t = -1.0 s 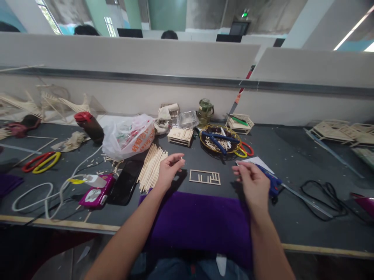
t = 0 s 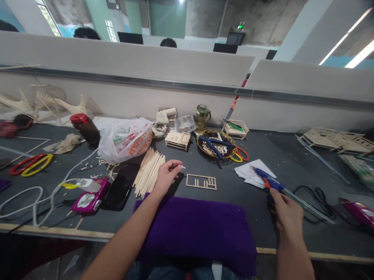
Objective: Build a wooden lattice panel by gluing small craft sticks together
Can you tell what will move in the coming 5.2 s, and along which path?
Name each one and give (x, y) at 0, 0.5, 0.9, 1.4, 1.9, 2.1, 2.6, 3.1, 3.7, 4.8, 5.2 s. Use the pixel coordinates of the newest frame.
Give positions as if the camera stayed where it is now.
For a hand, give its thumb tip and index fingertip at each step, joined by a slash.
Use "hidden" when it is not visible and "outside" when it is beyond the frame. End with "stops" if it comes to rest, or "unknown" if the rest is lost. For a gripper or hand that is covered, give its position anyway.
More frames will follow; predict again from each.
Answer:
blue hot glue gun: (271, 184) (273, 184) (281, 183) (269, 180) (222, 181) (215, 182) stops
left hand: (183, 167)/(182, 165) (184, 167)/(183, 169) (184, 169)/(182, 168) (185, 169)/(185, 167) (185, 168)/(185, 167) (186, 168)/(186, 169) (188, 169)/(188, 171) (187, 168)/(188, 172) (186, 166)/(188, 173) (187, 168)/(185, 172) (186, 166)/(184, 172)
right hand: (270, 188)/(271, 192) (269, 190)/(277, 196) (271, 191)/(287, 195) (255, 186)/(257, 184) (215, 189)/(213, 189) (209, 189)/(208, 194) (209, 189)/(209, 192) unknown

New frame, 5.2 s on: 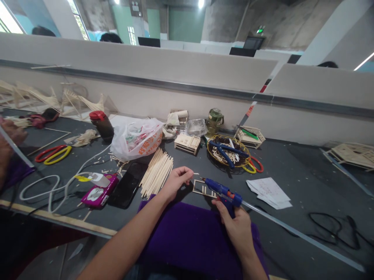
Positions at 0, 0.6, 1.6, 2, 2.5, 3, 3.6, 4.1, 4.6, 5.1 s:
blue hot glue gun: (224, 194) (284, 195) (279, 198) stops
short wooden craft stick: (196, 173) (197, 176) (196, 173) (203, 187) (199, 187) stops
left hand: (195, 171)/(193, 177) (196, 175)/(195, 174) (199, 177)/(199, 180) (195, 190)/(196, 177) (194, 192)/(198, 179) (194, 189)/(199, 180) stops
right hand: (219, 201)/(217, 200) (281, 200)/(282, 204) (200, 176)/(199, 176) (206, 185)/(205, 188) (201, 187)/(201, 190) (201, 186)/(202, 190) (201, 186)/(202, 190) (201, 186)/(202, 190) (200, 186)/(202, 190) (211, 182)/(209, 185)

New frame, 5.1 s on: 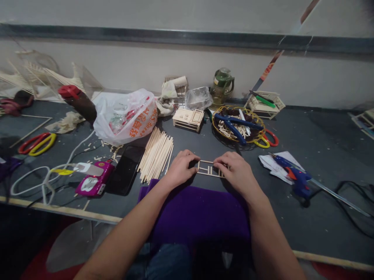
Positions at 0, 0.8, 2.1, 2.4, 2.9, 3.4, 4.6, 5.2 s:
right hand: (217, 162)/(215, 165) (206, 168)/(205, 170) (204, 167)/(206, 171) (204, 168)/(205, 171) (216, 161)/(213, 163) (215, 164)/(213, 165) (206, 168)/(206, 171) (205, 168)/(207, 171)

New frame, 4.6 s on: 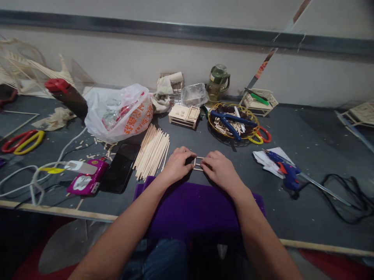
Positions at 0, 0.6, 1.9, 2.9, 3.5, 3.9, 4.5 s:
blue hot glue gun: (286, 169) (286, 169) (291, 169) (340, 169) (249, 170) (232, 170) (231, 171)
left hand: (193, 165)/(197, 158) (193, 165)/(197, 157) (200, 164)/(202, 166) stops
right hand: (202, 164)/(202, 167) (201, 164)/(203, 168) (296, 178)/(296, 187) (306, 176)/(309, 173) (240, 180)/(236, 178) (229, 180)/(227, 172) (229, 180)/(226, 170)

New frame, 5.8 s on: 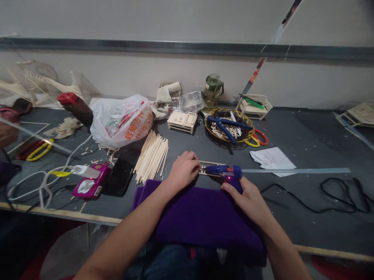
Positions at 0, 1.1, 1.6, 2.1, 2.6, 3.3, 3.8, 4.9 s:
blue hot glue gun: (226, 173) (226, 174) (226, 174) (225, 174) (229, 174) (242, 171) (255, 174) (286, 171)
left hand: (199, 168)/(199, 171) (198, 168)/(200, 170) (198, 167)/(199, 170) (198, 167)/(199, 170) (199, 168)/(199, 170) (194, 167)/(196, 167) (198, 172)/(198, 171) (194, 174)/(196, 161)
right hand: (225, 183)/(224, 179) (225, 184)/(225, 179) (224, 183)/(224, 177) (224, 183)/(223, 178) (226, 183)/(226, 177) (236, 181)/(236, 183) (250, 183)/(247, 182) (256, 177)/(256, 171)

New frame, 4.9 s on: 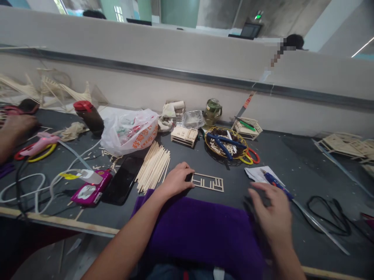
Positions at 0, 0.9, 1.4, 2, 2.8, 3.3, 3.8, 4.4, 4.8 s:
left hand: (194, 186)/(197, 174) (191, 179)/(196, 174) (188, 179)/(195, 173) (189, 179)/(195, 173) (189, 180)/(196, 172) (190, 179)/(196, 171) (184, 171)/(191, 167) (196, 185)/(199, 169) (196, 186)/(199, 174)
right hand: (252, 191)/(251, 186) (196, 180)/(198, 182) (197, 179)/(199, 181) (198, 179)/(199, 181) (198, 179)/(199, 181) (214, 170)/(211, 172) (222, 167)/(219, 167) (199, 180)/(200, 181) (199, 179)/(200, 181)

